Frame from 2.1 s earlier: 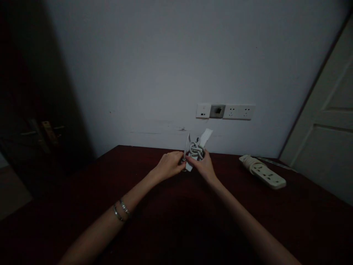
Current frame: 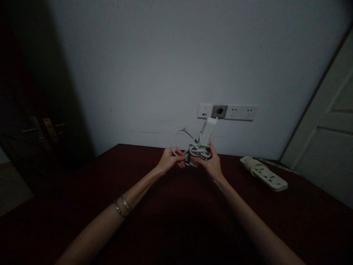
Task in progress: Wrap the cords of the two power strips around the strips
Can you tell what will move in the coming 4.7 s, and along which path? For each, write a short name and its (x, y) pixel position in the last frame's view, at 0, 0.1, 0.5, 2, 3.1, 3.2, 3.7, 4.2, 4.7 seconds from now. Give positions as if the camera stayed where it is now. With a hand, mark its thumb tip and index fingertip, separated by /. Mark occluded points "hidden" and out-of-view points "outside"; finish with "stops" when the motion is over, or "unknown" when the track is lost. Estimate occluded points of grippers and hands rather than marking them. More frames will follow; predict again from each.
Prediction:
white power strip with blue sockets and its cord: (202, 142) (202, 144) (199, 149) (198, 147) (200, 147) (200, 147) (195, 149) (205, 145) (213, 146)
left hand: (187, 158)/(183, 157) (187, 158)/(183, 158) (189, 161)/(186, 160) (187, 162)/(189, 157) (188, 159)/(189, 153) (188, 159)/(189, 153) (181, 152)/(186, 147) (175, 149)/(181, 151) (169, 142)/(172, 145)
right hand: (193, 156)/(204, 139) (194, 156)/(201, 142) (194, 156)/(195, 150) (195, 156)/(197, 145) (204, 149)/(196, 148) (204, 149)/(195, 147) (197, 153)/(190, 148) (208, 148)/(202, 144) (227, 145)/(211, 146)

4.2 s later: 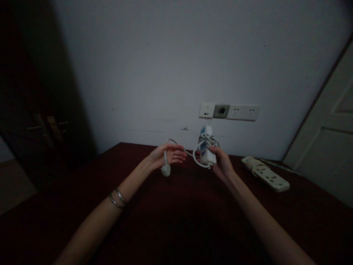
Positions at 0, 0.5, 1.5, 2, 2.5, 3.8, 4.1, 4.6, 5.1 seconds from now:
white power strip with blue sockets and its cord: (207, 144) (215, 145) (207, 172) (231, 143) (243, 164) (211, 134) (205, 134) (200, 140) (221, 131)
left hand: (177, 148)/(183, 150) (171, 141)/(174, 144) (153, 123)/(161, 125) (133, 118)/(137, 121) (115, 122)/(117, 119) (162, 92)/(162, 92) (190, 131)/(192, 126) (191, 129)/(186, 128) (200, 160)/(184, 164)
right hand: (210, 147)/(203, 143) (229, 145)/(213, 145) (215, 182)/(199, 163) (231, 147)/(227, 148) unknown

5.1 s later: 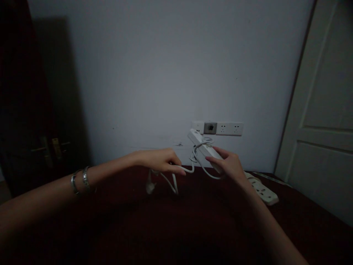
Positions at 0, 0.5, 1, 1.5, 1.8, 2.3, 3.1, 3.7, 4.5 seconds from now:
white power strip with blue sockets and its cord: (205, 149) (206, 151) (202, 153) (196, 151) (198, 147) (196, 148) (273, 142) (250, 139) (207, 142)
left hand: (185, 175)/(173, 179) (156, 151)/(149, 155) (171, 159)/(168, 173) (182, 175)/(177, 179) (177, 172)/(182, 176) (183, 164)/(179, 176) (137, 154)/(134, 156) (137, 136)/(137, 130) (177, 150)/(182, 150)
right hand: (207, 156)/(211, 148) (212, 159)/(209, 159) (209, 160)/(205, 159) (201, 161)/(200, 152) (204, 157)/(199, 153) (198, 157)/(199, 149) (281, 146)/(273, 141) (261, 144)/(250, 138) (215, 150)/(208, 147)

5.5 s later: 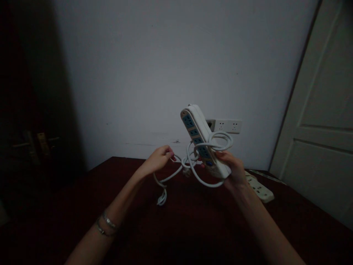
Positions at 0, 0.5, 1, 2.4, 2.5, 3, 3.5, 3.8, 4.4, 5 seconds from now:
white power strip with blue sockets and its cord: (203, 141) (204, 141) (199, 146) (188, 153) (189, 153) (189, 155) (187, 156) (188, 156) (186, 157) (188, 158)
left hand: (174, 156)/(173, 157) (166, 150)/(170, 149) (164, 151)/(166, 149) (184, 176)/(184, 172) (184, 175)/(183, 172) (184, 175)/(184, 174) (183, 171)/(182, 175) (180, 171)/(180, 174) (177, 168)/(178, 171) (186, 163)/(187, 163)
right hand: (214, 155)/(206, 151) (214, 150)/(206, 147) (207, 151)/(199, 151) (191, 158)/(188, 157) (192, 158)/(189, 156) (193, 160)/(189, 159) (192, 160)/(188, 161) (193, 159)/(188, 161) (191, 160)/(186, 162) (191, 158)/(185, 160)

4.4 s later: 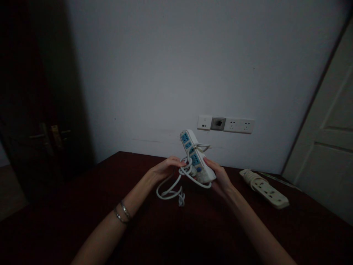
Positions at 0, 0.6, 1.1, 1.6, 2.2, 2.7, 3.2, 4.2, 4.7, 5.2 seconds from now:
white power strip with blue sockets and its cord: (196, 155) (198, 156) (196, 156) (197, 152) (184, 164) (180, 162) (184, 169) (176, 159) (171, 153) (180, 162)
left hand: (186, 166)/(187, 169) (196, 162)/(196, 162) (194, 166)/(195, 160) (194, 167)/(193, 156) (179, 147)/(182, 153) (179, 148)/(177, 149) (183, 153)/(183, 156) (169, 148)/(168, 149) (163, 140)/(164, 141) (172, 143)/(175, 144)
right hand: (202, 158)/(196, 160) (201, 156)/(194, 159) (200, 158)/(204, 152) (198, 172)/(195, 159) (194, 184)/(194, 171) (191, 184)/(190, 174) (194, 178)/(191, 169) (239, 144)/(240, 149) unknown

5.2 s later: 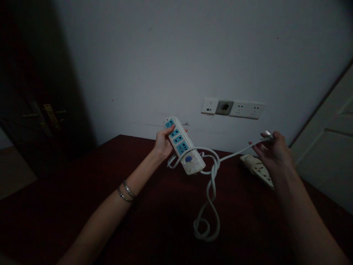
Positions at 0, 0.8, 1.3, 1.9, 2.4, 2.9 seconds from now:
white power strip with blue sockets and its cord: (183, 145) (169, 141) (170, 143) (182, 155) (180, 151) (180, 150)
left hand: (175, 125)/(179, 126) (161, 129)/(165, 130) (165, 124)/(174, 128) (184, 131)/(194, 144) (182, 130)/(191, 140) (181, 127)/(187, 134)

